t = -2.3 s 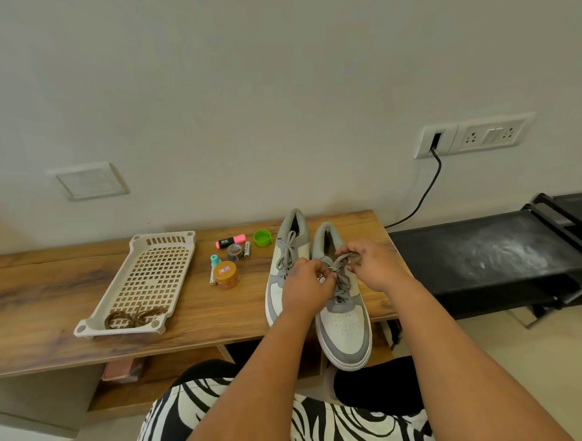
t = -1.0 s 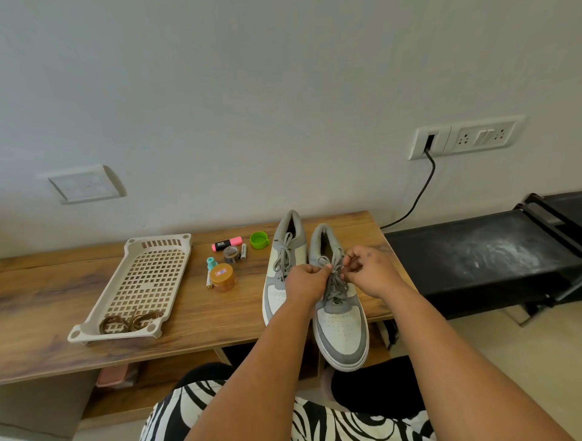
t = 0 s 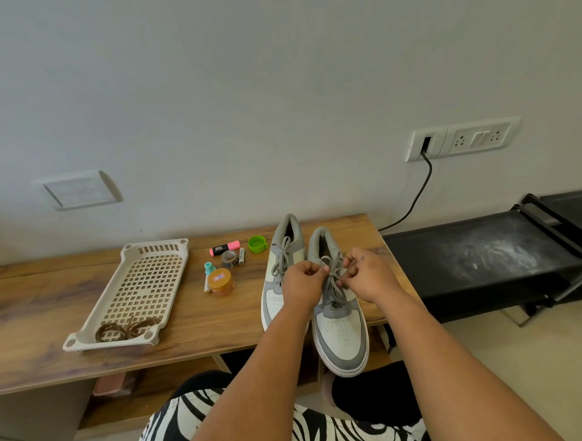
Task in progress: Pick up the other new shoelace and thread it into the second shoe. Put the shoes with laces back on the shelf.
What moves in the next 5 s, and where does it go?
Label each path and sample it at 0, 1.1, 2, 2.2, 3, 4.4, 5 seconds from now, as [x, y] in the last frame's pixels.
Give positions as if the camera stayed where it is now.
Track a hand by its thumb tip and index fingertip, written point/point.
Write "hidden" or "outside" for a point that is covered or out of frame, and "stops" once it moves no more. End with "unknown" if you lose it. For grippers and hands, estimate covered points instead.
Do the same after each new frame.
grey and white sneaker: [336, 307] [336, 308] [335, 301] [332, 299] [351, 261] [315, 282] [300, 291]
grey and white sneaker: [281, 264] [281, 264] [291, 279] [288, 278] [328, 298] [343, 318] [346, 300]
left hand: [327, 266]/[324, 275] [326, 264]/[322, 273] [297, 263]/[273, 253] [303, 292]/[264, 277] [297, 273]/[290, 246] [299, 284]/[269, 257] [302, 299]/[289, 296]
right hand: [339, 282]/[343, 269] [336, 277]/[339, 279] [314, 321]/[348, 271] [314, 334]/[346, 269] [328, 324]/[365, 252] [300, 329]/[331, 320] [346, 306]/[355, 302]

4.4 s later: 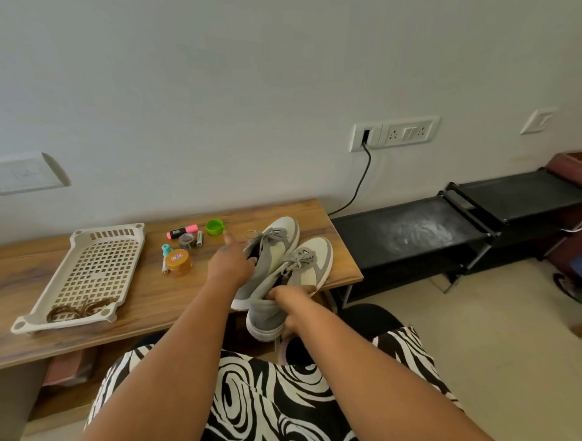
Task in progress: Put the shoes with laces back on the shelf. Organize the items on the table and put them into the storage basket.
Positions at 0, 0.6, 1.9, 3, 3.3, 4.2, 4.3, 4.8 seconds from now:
grey and white sneaker: [268, 257] [254, 266] [373, 217] [364, 233] [297, 203] stops
grey and white sneaker: [291, 284] [293, 269] [406, 213] [387, 228] [394, 220] hidden hidden hidden
small orange jar: [178, 262] [178, 262] [178, 262] [178, 262] [178, 262] [178, 258] [182, 257] [176, 249]
white battery: [165, 264] [165, 264] [165, 264] [165, 264] [165, 264] [165, 264] [164, 264] [141, 254]
left hand: [252, 257]/[224, 234] [254, 269]/[244, 269] [381, 225]/[368, 228] [358, 229]/[351, 218] [317, 211]/[313, 206] [148, 253]/[149, 250] [161, 257]/[156, 258] [141, 253]/[138, 256]
right hand: [253, 295]/[283, 289] [293, 274]/[302, 272] [425, 222]/[410, 206] [397, 218]/[406, 206] [331, 195]/[337, 198] [168, 272]/[177, 242] [172, 270]/[180, 242] [170, 263]/[171, 237]

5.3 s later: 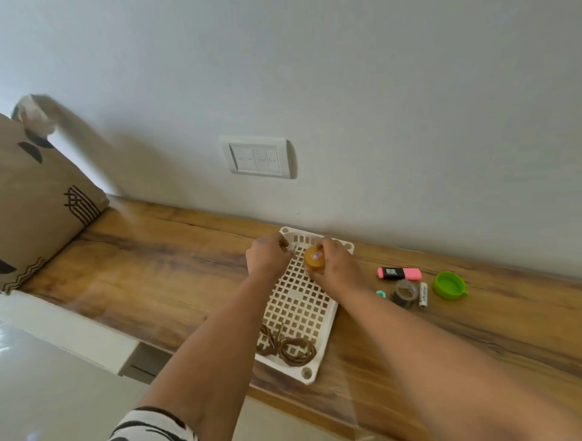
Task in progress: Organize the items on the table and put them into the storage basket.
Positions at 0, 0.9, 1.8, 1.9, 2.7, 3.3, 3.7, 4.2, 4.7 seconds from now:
small orange jar: [315, 258] [305, 246] stops
small teal bottle: [381, 295] [381, 295] [357, 283] [318, 272] [277, 264] stops
small clear round container: [405, 293] [405, 293] [394, 293] [381, 286] [322, 259] [325, 266] stops
pink and black highlighter: [399, 274] [399, 274] [399, 274] [399, 274] [399, 274] [406, 274] [369, 265] [281, 281] [277, 286]
green plastic cap: [449, 286] [449, 286] [449, 286] [449, 286] [449, 286] [448, 289] [421, 277] [314, 285] [318, 287]
left hand: [293, 249]/[287, 246] [302, 252]/[298, 242] [362, 286]/[351, 274] [323, 273]/[314, 263] [280, 266]/[272, 251] [396, 277]/[398, 258] [367, 275]/[363, 259] [285, 290]/[275, 273] [333, 294]/[319, 275]
right hand: [305, 269]/[314, 245] [348, 249]/[350, 234] [382, 302]/[393, 280] [367, 293]/[378, 274] [313, 266]/[322, 244] [444, 299]/[439, 274] [411, 291]/[419, 262] [303, 289]/[318, 265] [397, 288]/[416, 278]

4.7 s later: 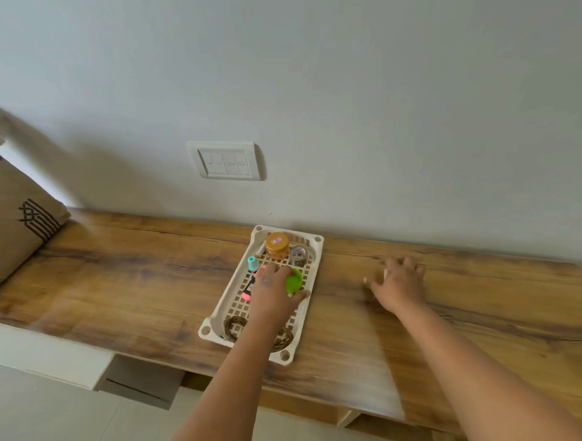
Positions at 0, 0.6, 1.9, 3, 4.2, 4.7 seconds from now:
small orange jar: [277, 244] [277, 244] [278, 242] [295, 251] stops
green plastic cap: [293, 281] [297, 285] [287, 294] stops
white battery: [386, 275] [362, 274] [309, 248] [267, 249] hidden hidden
left hand: [307, 286]/[293, 270] [294, 282]/[297, 285] [282, 245]/[268, 232] [238, 276]/[238, 268] [266, 247]/[262, 242] [272, 238]/[260, 238]
right hand: [365, 275]/[381, 265] [356, 276]/[355, 268] [299, 265]/[302, 243] [269, 238]/[270, 229] [324, 253]/[319, 243] [321, 259]/[316, 246]

